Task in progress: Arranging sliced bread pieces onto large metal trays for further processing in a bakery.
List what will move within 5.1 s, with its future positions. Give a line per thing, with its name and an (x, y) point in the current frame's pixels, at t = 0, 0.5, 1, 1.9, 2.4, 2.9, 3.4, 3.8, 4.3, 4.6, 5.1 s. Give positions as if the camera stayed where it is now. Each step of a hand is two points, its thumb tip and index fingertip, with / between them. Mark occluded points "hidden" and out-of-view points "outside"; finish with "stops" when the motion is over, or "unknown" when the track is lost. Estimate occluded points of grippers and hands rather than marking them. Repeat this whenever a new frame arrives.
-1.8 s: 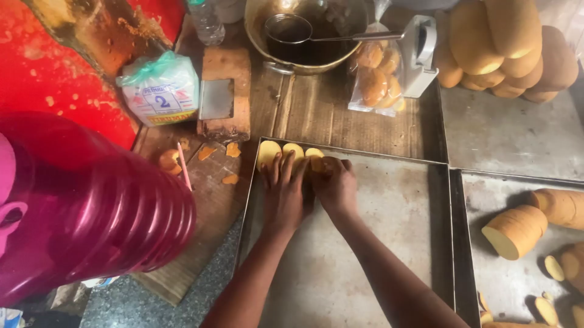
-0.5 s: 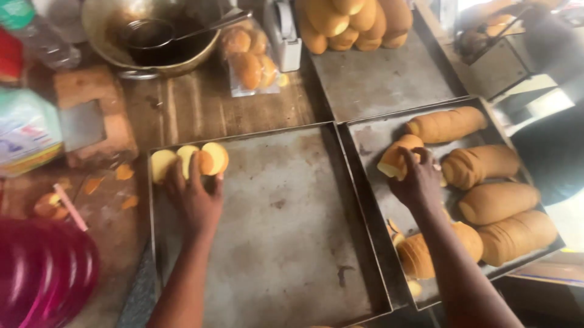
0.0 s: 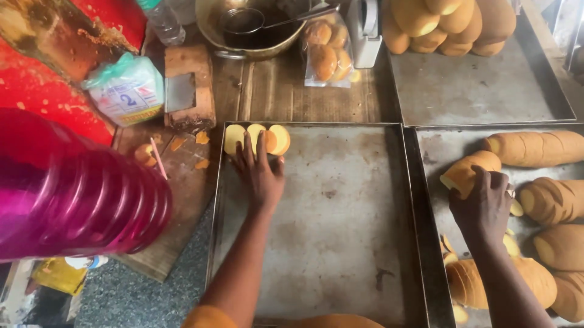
yellow bread slice: hidden (461, 180) (315, 146) (310, 135) (305, 136) (298, 138) stops
yellow bread slice: hidden hidden hidden (470, 178) (349, 153) (320, 138) stops
yellow bread slice: hidden hidden hidden hidden (464, 187) (464, 187) (460, 181) (352, 146) (340, 140) stops
yellow bread slice: hidden hidden hidden hidden hidden hidden hidden hidden hidden (469, 169) (365, 141)
sliced half loaf: (471, 173) (492, 166) stops
left hand: (285, 157)/(266, 132) (432, 189)/(441, 167) (302, 179)/(297, 147) (431, 191)/(447, 156) (313, 161)/(308, 139) (313, 157)/(309, 140) (386, 175)/(390, 162) (330, 160)/(325, 140) (345, 165)/(340, 139) (374, 172)/(370, 139) (344, 167)/(346, 140)
right hand: (453, 192)/(475, 166) (458, 193)/(465, 189) (322, 146)/(329, 142) (473, 193)/(478, 183) (358, 155)/(365, 152) (366, 154)/(365, 151) (452, 188)/(465, 186) (364, 143)/(365, 143) (442, 162)/(447, 156) (478, 180)/(484, 175) (376, 144)/(381, 143)

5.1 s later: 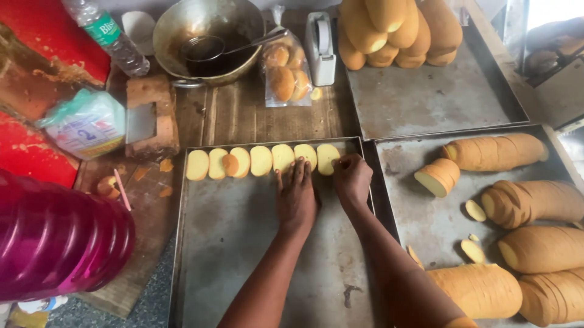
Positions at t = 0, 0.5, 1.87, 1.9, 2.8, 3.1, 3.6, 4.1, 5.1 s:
yellow bread slice: hidden (427, 180) (350, 152) stops
sliced half loaf: (438, 177) (438, 177) (446, 177) (446, 176) (247, 212) (221, 200) (189, 195) (184, 188) (201, 190)
left hand: (305, 186)/(305, 160) (324, 187)/(321, 159) (346, 175)/(343, 154) (346, 174)/(344, 154) (240, 214)/(236, 200) (188, 211)/(182, 194) (176, 217)/(166, 188) (166, 202)/(161, 188) (176, 200)/(175, 196)
right hand: (335, 162)/(341, 161) (427, 188)/(435, 178) (431, 189)/(447, 162) (432, 189)/(446, 163) (245, 215)/(248, 204) (218, 210)/(240, 192) (187, 201)/(214, 179) (186, 199)/(208, 173) (201, 196)/(225, 175)

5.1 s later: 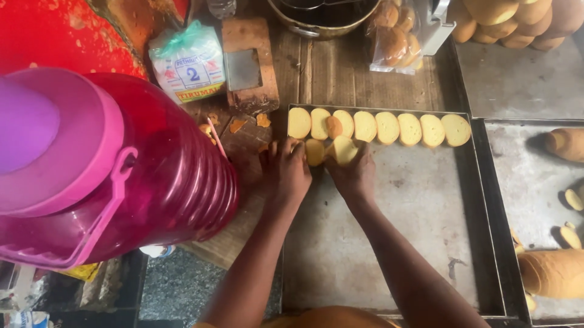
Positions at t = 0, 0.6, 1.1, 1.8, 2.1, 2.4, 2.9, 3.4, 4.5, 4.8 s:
sliced half loaf: (343, 150) (369, 152) (387, 151) (405, 156) hidden hidden hidden hidden hidden hidden
stack of small bread slices: hidden hidden hidden hidden hidden outside (564, 145) outside (455, 153) (475, 158)
left hand: (304, 158)/(303, 153) (326, 176)/(334, 147) (343, 176)/(339, 140) (385, 173)/(382, 145) (409, 175)/(407, 149) (420, 176)/(419, 155) (420, 177)/(417, 156) (422, 177)/(420, 155) (422, 178)/(418, 149) (440, 183)/(441, 143)
right hand: (329, 157)/(356, 138) (354, 157)/(382, 148) (372, 158)/(399, 149) (395, 162)/(420, 155) (442, 174)/(459, 163) (569, 187)/outside (535, 148)/(580, 139) (555, 157)/outside (436, 161)/(459, 142) (455, 165)/(475, 148)

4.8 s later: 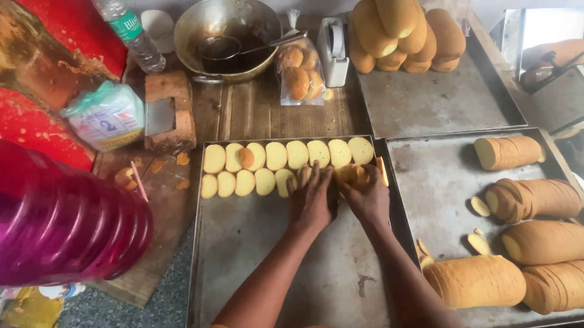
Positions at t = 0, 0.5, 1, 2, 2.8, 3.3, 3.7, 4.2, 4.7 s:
stack of small bread slices: (353, 176) (363, 176) (341, 179) (431, 194) (434, 195) (432, 193) (430, 191) (407, 208) (297, 213)
yellow bread slice: (382, 170) (382, 170) (382, 170) (382, 170) (366, 174) (370, 180) (377, 182) (376, 187) (355, 183)
left hand: (331, 203)/(326, 165) (333, 191)/(347, 163) (322, 196)/(327, 169) (355, 199)/(351, 169) (349, 199)/(344, 162) (372, 195)/(363, 168) (374, 197)/(379, 165) (379, 177)/(374, 148) (270, 218)/(268, 194)
right hand: (340, 184)/(361, 166) (353, 186)/(374, 166) (335, 195)/(348, 158) (417, 198)/(441, 176) (363, 189)/(369, 180) (423, 204)/(433, 179) (415, 201)/(428, 177) (392, 216)/(405, 194) (296, 226)/(296, 204)

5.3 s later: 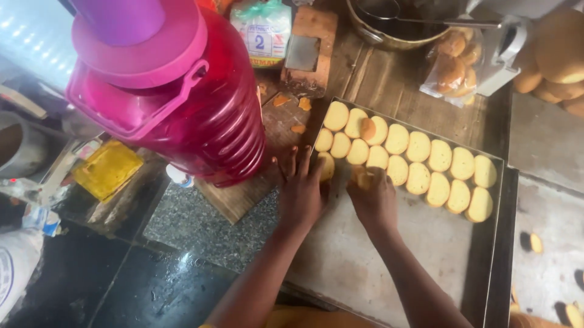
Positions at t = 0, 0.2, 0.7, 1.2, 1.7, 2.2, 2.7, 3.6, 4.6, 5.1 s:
stack of small bread slices: (363, 178) (352, 175) (389, 195) (399, 204) hidden hidden hidden hidden hidden hidden
stack of bread slices: hidden hidden hidden hidden hidden outside (572, 295) (399, 205) (382, 188) (409, 205)
small brown crust piece: hidden hidden hidden hidden (372, 193) (372, 193) (372, 193) (376, 184) (353, 159) (342, 147)
left hand: (326, 185)/(320, 157) (321, 176)/(321, 153) (351, 191)/(354, 170) (357, 199)/(364, 174) (382, 207)/(393, 181) (513, 296)/(534, 294) (463, 260)/(480, 255) (363, 201)/(375, 177) (354, 159)/(354, 147) (370, 209)/(375, 184)
right hand: (346, 184)/(366, 171) (347, 182)/(354, 166) (381, 201)/(388, 192) (392, 206)/(404, 201) (545, 277)/(548, 270) outside/(531, 319) (565, 324)/(554, 279) (384, 212)/(412, 197) (368, 186)/(396, 183) (393, 206)/(421, 197)

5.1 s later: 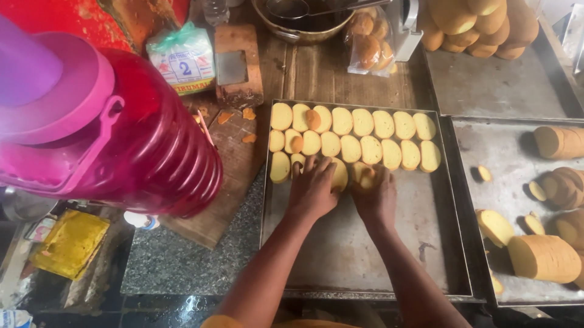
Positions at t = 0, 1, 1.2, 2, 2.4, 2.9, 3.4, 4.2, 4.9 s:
stack of bread slices: (367, 177) (403, 181) (408, 186) hidden hidden hidden hidden hidden hidden
pair of large bread slices: (495, 227) (495, 227) (495, 227) (506, 218) (422, 184) (438, 189) (441, 187) (436, 189) (436, 189)
stack of large bread slices: hidden hidden hidden hidden (543, 248) (543, 248) (543, 248) (530, 249) (369, 215)
left hand: (335, 192)/(333, 168) (378, 200)/(375, 163) (381, 195)/(381, 166) (416, 196)/(414, 174) (408, 201)/(413, 173) (426, 202)/(428, 173) (425, 200)/(425, 177) (429, 201)/(425, 175) (347, 209)/(345, 201)
right hand: (354, 183)/(375, 167) (393, 182)/(406, 175) (400, 192)/(415, 179) (504, 229)/(516, 204) (420, 192)/(443, 176) (440, 200)/(460, 189) (445, 198)/(448, 180) (522, 267)/(523, 239) (364, 214)/(367, 196)

